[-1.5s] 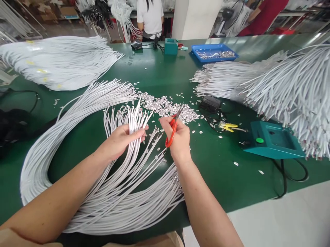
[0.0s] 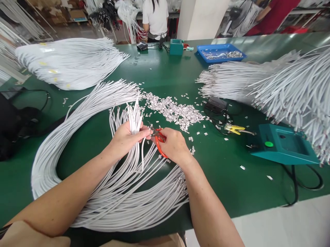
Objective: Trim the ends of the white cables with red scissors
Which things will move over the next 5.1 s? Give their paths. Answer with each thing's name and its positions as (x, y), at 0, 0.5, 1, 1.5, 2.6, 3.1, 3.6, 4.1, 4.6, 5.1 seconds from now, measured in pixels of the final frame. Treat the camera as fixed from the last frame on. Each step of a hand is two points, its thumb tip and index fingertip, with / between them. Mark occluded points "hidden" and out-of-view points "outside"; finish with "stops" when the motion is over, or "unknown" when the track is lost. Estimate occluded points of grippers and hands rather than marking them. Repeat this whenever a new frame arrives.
red-handled scissors: (160, 138) (158, 137) (162, 135) (170, 130) (166, 130) (169, 132) (177, 127) (179, 127) (173, 130) (161, 132)
bunch of white cables: (132, 154) (131, 154) (133, 154) (134, 156) (133, 155) (135, 155) (137, 155) (137, 152) (138, 157) (132, 153)
left hand: (152, 130)/(145, 128) (150, 131)/(144, 129) (150, 130)/(142, 132) (153, 133)/(144, 134) (151, 132)/(142, 133) (153, 133)/(148, 132) (153, 133)/(151, 130) (149, 127)/(151, 128) (156, 136)/(150, 135) (150, 131)/(143, 127)
right hand: (154, 138)/(164, 144) (156, 137)/(161, 144) (157, 135)/(159, 141) (152, 132)/(154, 131) (151, 132)/(153, 134) (156, 126)/(157, 129) (164, 122)/(161, 124) (168, 119)/(166, 125) (157, 127)/(156, 130) (157, 131)/(164, 138)

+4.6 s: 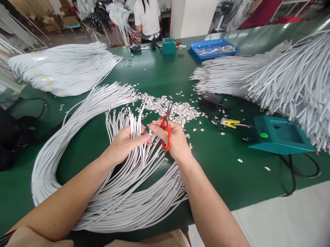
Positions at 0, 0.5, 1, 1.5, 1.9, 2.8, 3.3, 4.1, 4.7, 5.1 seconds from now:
red-handled scissors: (166, 127) (156, 131) (154, 135) (153, 135) (164, 127) (162, 128) (162, 128) (160, 128) (157, 131) (154, 133)
bunch of white cables: (134, 156) (128, 153) (129, 154) (128, 155) (130, 156) (130, 155) (130, 155) (129, 155) (129, 153) (128, 152)
left hand: (150, 134)/(145, 134) (145, 130)/(138, 127) (145, 131)/(140, 127) (143, 128)/(136, 127) (145, 130)/(138, 130) (145, 130)/(139, 129) (145, 131)/(139, 129) (147, 134)/(137, 130) (144, 130)/(144, 121) (141, 129)/(142, 121)
right hand: (150, 126)/(150, 129) (152, 130)/(160, 137) (152, 134)/(157, 141) (152, 134)/(157, 142) (149, 128)/(145, 127) (148, 127)/(145, 126) (147, 129)/(145, 127) (146, 128)/(148, 130) (152, 131)/(154, 137) (156, 132)/(156, 137)

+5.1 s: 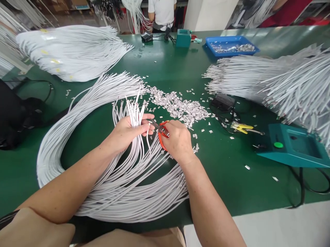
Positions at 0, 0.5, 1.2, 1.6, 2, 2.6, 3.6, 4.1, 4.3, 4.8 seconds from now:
red-handled scissors: (161, 130) (162, 129) (163, 128) (179, 124) (181, 124) (182, 124) (169, 128) (168, 127) (169, 126) (185, 123)
bunch of white cables: (135, 147) (135, 146) (137, 146) (140, 147) (141, 149) (143, 152) (142, 147) (141, 147) (141, 148) (145, 149)
left hand: (151, 125)/(152, 117) (151, 122)/(152, 118) (151, 123)/(152, 113) (155, 125)/(155, 120) (159, 130)/(156, 126) (163, 133)/(160, 128) (163, 122)/(157, 117) (160, 120)/(154, 118) (160, 120)/(154, 118) (165, 126)/(156, 123)
right hand: (164, 130)/(163, 134) (167, 128)/(166, 135) (164, 127)/(164, 133) (166, 120)/(164, 119) (167, 118)/(165, 121) (165, 121)/(164, 120) (168, 128)/(171, 135) (169, 127)/(170, 133) (168, 127)/(169, 131) (168, 122)/(167, 121)

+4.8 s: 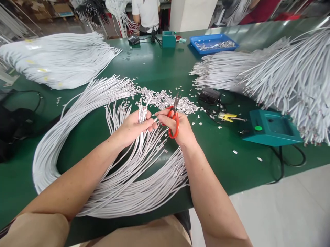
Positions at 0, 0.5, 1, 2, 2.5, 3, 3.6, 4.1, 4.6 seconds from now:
red-handled scissors: (173, 116) (173, 116) (169, 117) (166, 121) (161, 121) (177, 114) (167, 120) (160, 122) (159, 122)
left hand: (156, 121)/(147, 119) (155, 119)/(147, 120) (156, 122)/(148, 119) (155, 118)/(152, 109) (153, 118)/(153, 109) (152, 119)/(152, 115) stops
right hand: (158, 116)/(156, 115) (159, 115)/(156, 115) (158, 116)/(160, 119) (162, 121)/(163, 125) (164, 121)/(165, 126) (164, 110)/(164, 114) (156, 116)/(159, 122) (158, 122)/(161, 128) (158, 122)/(160, 128)

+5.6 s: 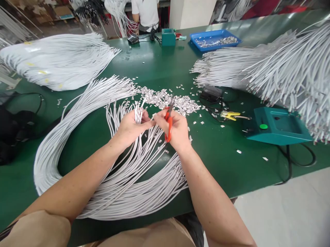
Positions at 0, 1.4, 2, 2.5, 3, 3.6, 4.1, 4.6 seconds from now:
red-handled scissors: (169, 119) (167, 120) (160, 123) (169, 121) (171, 117) (162, 121) (161, 121) (170, 117)
left hand: (156, 122)/(147, 119) (153, 119)/(152, 115) (153, 120)/(151, 119) (152, 120)/(152, 117) (155, 121)/(155, 115) (151, 120)/(153, 108) (150, 121)/(151, 109) (154, 122)/(154, 110)
right hand: (157, 115)/(160, 122) (158, 119)/(162, 124) (159, 123)/(163, 129) (159, 119)/(157, 121) (158, 118)/(158, 118) (160, 121)/(161, 125) (163, 120)/(164, 126) (157, 114)/(156, 120)

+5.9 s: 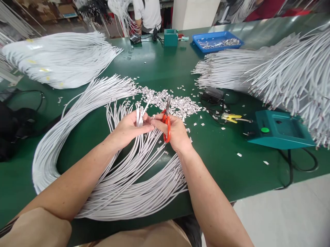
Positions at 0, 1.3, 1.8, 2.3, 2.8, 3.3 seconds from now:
red-handled scissors: (167, 120) (161, 125) (169, 120) (172, 118) (167, 120) (166, 121)
right hand: (152, 119)/(152, 121) (157, 125)/(159, 129) (154, 119)/(155, 121) (157, 112)/(159, 121) (156, 117)/(154, 119) (154, 121)/(155, 125)

